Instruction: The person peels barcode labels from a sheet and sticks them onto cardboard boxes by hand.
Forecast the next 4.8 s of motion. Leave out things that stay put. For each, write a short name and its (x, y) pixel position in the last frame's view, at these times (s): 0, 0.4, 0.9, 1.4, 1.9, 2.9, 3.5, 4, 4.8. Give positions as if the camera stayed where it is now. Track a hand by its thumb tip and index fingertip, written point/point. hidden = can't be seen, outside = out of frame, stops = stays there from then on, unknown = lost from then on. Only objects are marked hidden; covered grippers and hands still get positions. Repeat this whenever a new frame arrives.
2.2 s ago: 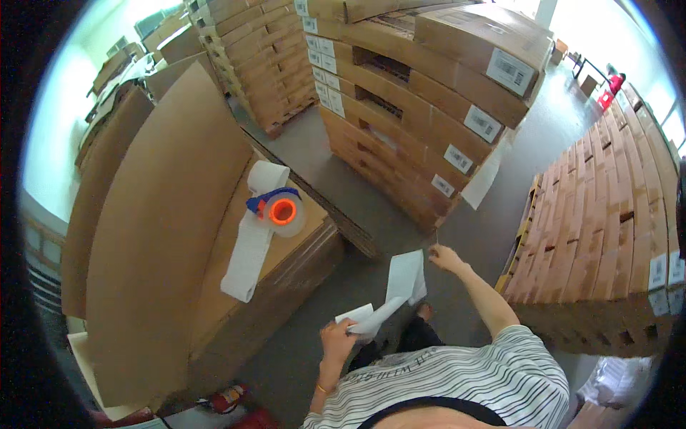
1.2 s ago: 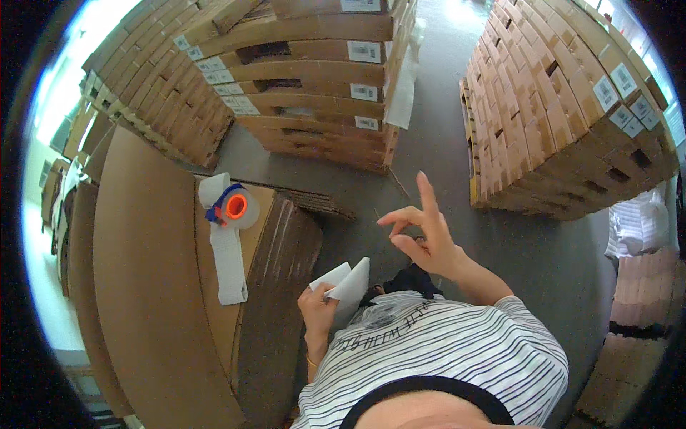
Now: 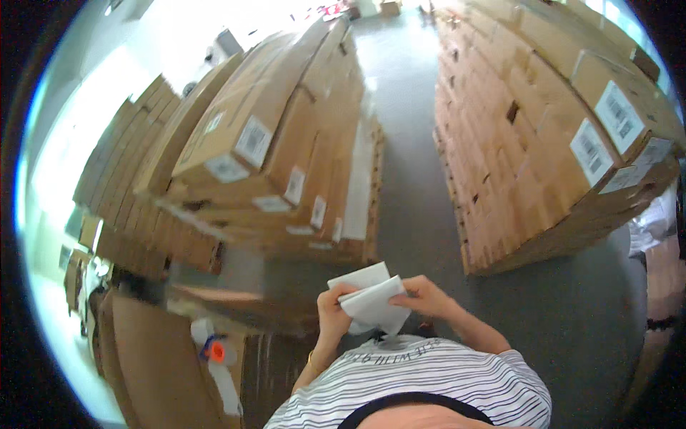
white strip of label sheets: (371, 300) (384, 214) (378, 135) (388, 72) (385, 48) (355, 22) (320, 26) (291, 32) (244, 55)
left hand: (360, 296)/(359, 293) (373, 211)/(374, 203) (368, 131)/(367, 127) (383, 76)/(382, 72) (380, 52)/(380, 53) (338, 27)/(335, 29) (297, 38)/(296, 40) (275, 42)/(269, 43) (232, 64)/(228, 65)
right hand: (389, 305)/(381, 291) (393, 208)/(390, 204) (388, 132)/(385, 132) (396, 69)/(392, 70) (391, 41)/(389, 40) (367, 13)/(367, 13) (327, 14)/(327, 16) (291, 25)/(292, 26) (243, 49)/(242, 51)

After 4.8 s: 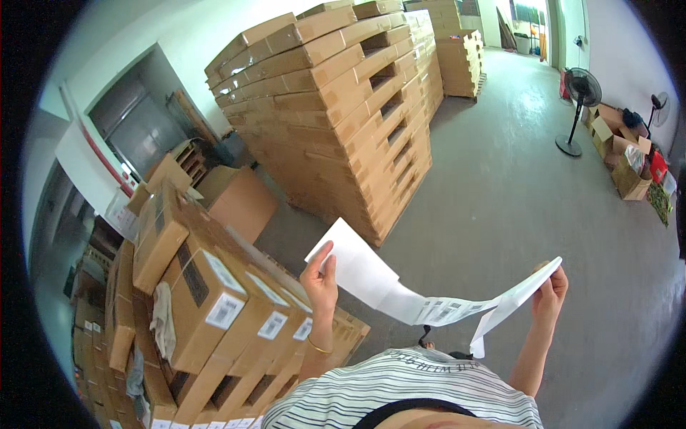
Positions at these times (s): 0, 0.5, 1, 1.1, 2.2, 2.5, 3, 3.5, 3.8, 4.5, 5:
white strip of label sheets: (418, 307) (416, 212) (401, 194) (393, 195) (296, 140) (295, 132) (286, 115) (279, 113) (282, 100) (282, 94) (292, 88)
white barcode label: hidden hidden hidden hidden (298, 129) (294, 123) (283, 105) (276, 100) (281, 51) (280, 40) (284, 38)
left hand: (332, 257)/(328, 243) (333, 214)/(323, 202) (320, 223)/(314, 216) (323, 216)/(318, 209) (289, 137)/(288, 127) (290, 129)/(289, 124) (288, 113)/(288, 108) (282, 106)/(282, 99) (275, 93)/(275, 87) (293, 68)/(293, 70) (301, 63)/(301, 64)
right hand: (543, 276)/(541, 269) (488, 158)/(484, 153) (413, 137)/(413, 139) (398, 137)/(397, 138) (314, 114)/(310, 112) (304, 121)/(303, 112) (296, 101)/(297, 95) (293, 96)/(289, 91) (290, 40)/(291, 32) (291, 28)/(294, 25) (292, 30)/(296, 23)

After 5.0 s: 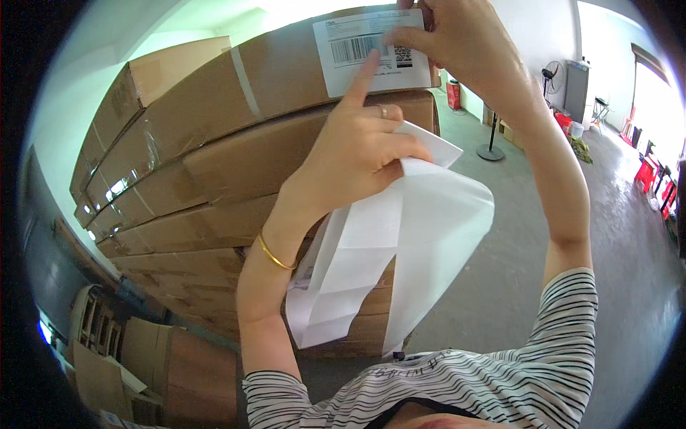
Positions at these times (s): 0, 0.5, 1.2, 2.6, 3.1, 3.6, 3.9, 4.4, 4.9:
white strip of label sheets: (394, 241) (403, 264) (421, 270) (484, 191) (475, 186) (485, 220) (478, 251) (438, 277) (425, 302)
white barcode label: hidden hidden (419, 241) (438, 43) (435, 43) (429, 40) (432, 56) stops
white barcode label: hidden hidden hidden hidden hidden hidden hidden (459, 270) (429, 296)
left hand: (396, 151)/(429, 159) (390, 219)/(390, 207) (396, 238)/(390, 224) (448, 135)/(462, 130) (437, 133)/(448, 128) (462, 213)/(461, 197) (461, 234)/(444, 237) (419, 270)/(411, 260) (421, 295)/(411, 282)
right hand: (398, 32)/(415, 13) (446, 221)/(452, 151) (445, 234)/(436, 206) (394, 37)/(392, 20) (391, 43)/(394, 18) (399, 112)/(391, 36) (491, 204)/(465, 161) (496, 254)/(477, 212) (441, 273)/(445, 253)

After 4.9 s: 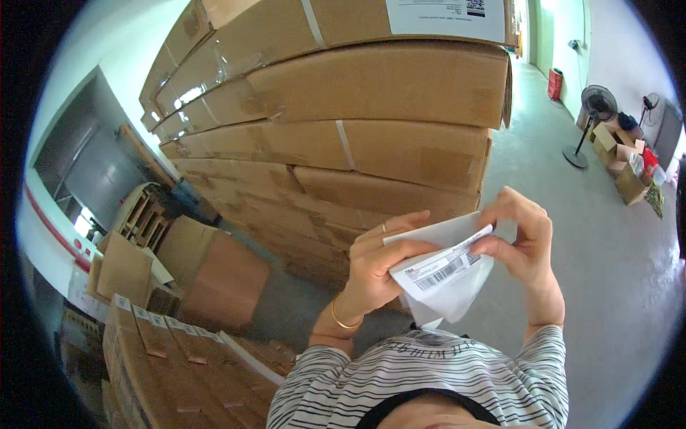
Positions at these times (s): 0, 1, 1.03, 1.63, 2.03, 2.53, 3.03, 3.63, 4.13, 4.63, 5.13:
white strip of label sheets: (442, 273) (408, 258) (409, 256) (422, 231) (459, 251) (479, 249) (496, 247) (490, 227) (554, 211) (537, 205) (543, 235)
white barcode label: (442, 268) (446, 94) (446, 93) (439, 85) (449, 85) stops
white barcode label: hidden hidden hidden hidden hidden (485, 237) (501, 228) (585, 185) (515, 75) (494, 73) (493, 71)
left hand: (441, 265)/(436, 248) (423, 205)/(433, 205) (426, 202)/(437, 201) (433, 192)/(436, 190) (451, 247)/(458, 229) (466, 227)/(463, 213) (475, 228)/(471, 217) (472, 233)/(473, 219) (527, 187)/(535, 181) (509, 169)/(518, 165) (526, 227)/(529, 220)
right hand: (469, 251)/(481, 231) (471, 82)/(492, 65) (471, 82)/(492, 65) (521, 96)/(548, 70) (498, 226)/(523, 202) (513, 231)/(522, 212) (512, 230)/(514, 201) (581, 148)/(576, 138) (496, 63)/(490, 39) (470, 65)/(473, 34) (496, 136)/(479, 49)

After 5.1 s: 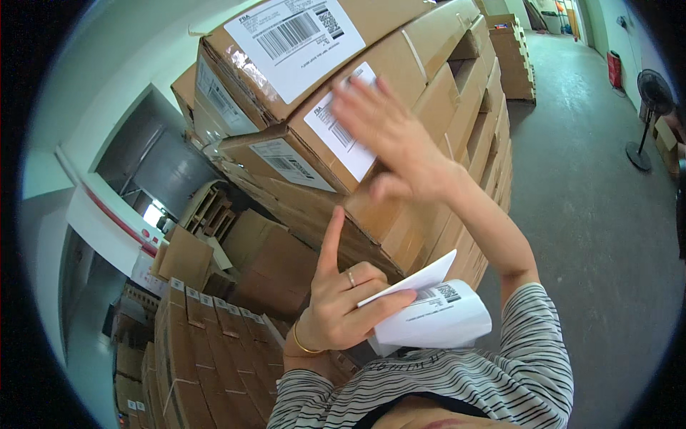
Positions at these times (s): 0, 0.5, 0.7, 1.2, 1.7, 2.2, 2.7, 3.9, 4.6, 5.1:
white strip of label sheets: (431, 311) (362, 321) (338, 317) (334, 324) (331, 303) (331, 311) (336, 310) (332, 309) (347, 316) (325, 307)
white barcode label: (343, 123) (365, 112) stops
white barcode label: hidden hidden hidden hidden (330, 304) (330, 310) (338, 308) (333, 308) (352, 311) (327, 308)
left hand: (405, 296)/(410, 291) (358, 304)/(352, 296) (341, 307)/(337, 297) (350, 303)/(348, 297) (329, 297)/(326, 288) (332, 299)/(330, 293) (337, 298)/(335, 292) (336, 295)/(333, 289) (342, 305)/(336, 301) (323, 298)/(318, 294)
right hand: (371, 194)/(348, 90) (377, 350)/(374, 288) (347, 344)/(347, 298) (322, 349)/(336, 311) (348, 305)/(358, 290) (343, 302)/(346, 285) (354, 297)/(351, 287) (351, 301)/(346, 291) (368, 299)/(369, 285) (348, 293)/(339, 279)

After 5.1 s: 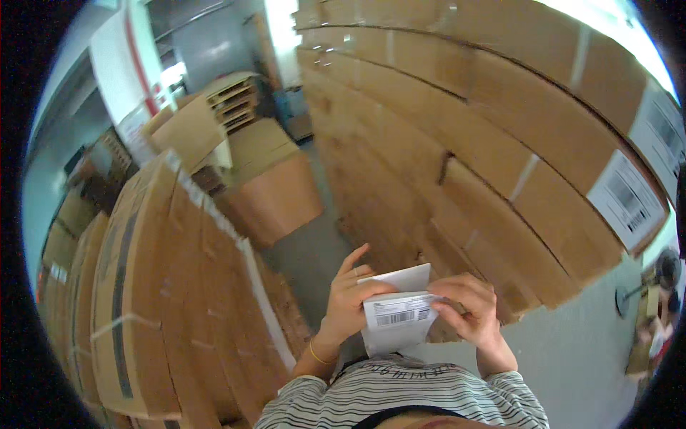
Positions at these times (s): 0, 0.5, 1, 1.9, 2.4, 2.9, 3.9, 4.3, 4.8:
white strip of label sheets: (399, 311) (432, 314) (443, 307) (442, 303) (445, 306) (479, 341) (616, 310) (634, 248) (637, 204)
white barcode label: (401, 313) (434, 316) (446, 312) (446, 305) (451, 309) (552, 402) (632, 309) (645, 255) (636, 181)
left hand: (399, 300)/(397, 293) (436, 298)/(437, 292) (447, 294)/(450, 288) (449, 286)/(451, 281) (450, 289)/(453, 283) (479, 337)/(488, 331) (618, 300)/(621, 298) (633, 240)/(635, 239) (635, 194)/(635, 192)
right hand: (433, 308)/(435, 292) (466, 317)/(473, 305) (476, 314)/(486, 303) (474, 318)/(487, 304) (485, 319)/(491, 316) (577, 393)/(586, 389) (634, 318)/(647, 311) (647, 261)/(655, 256) (639, 184)/(642, 178)

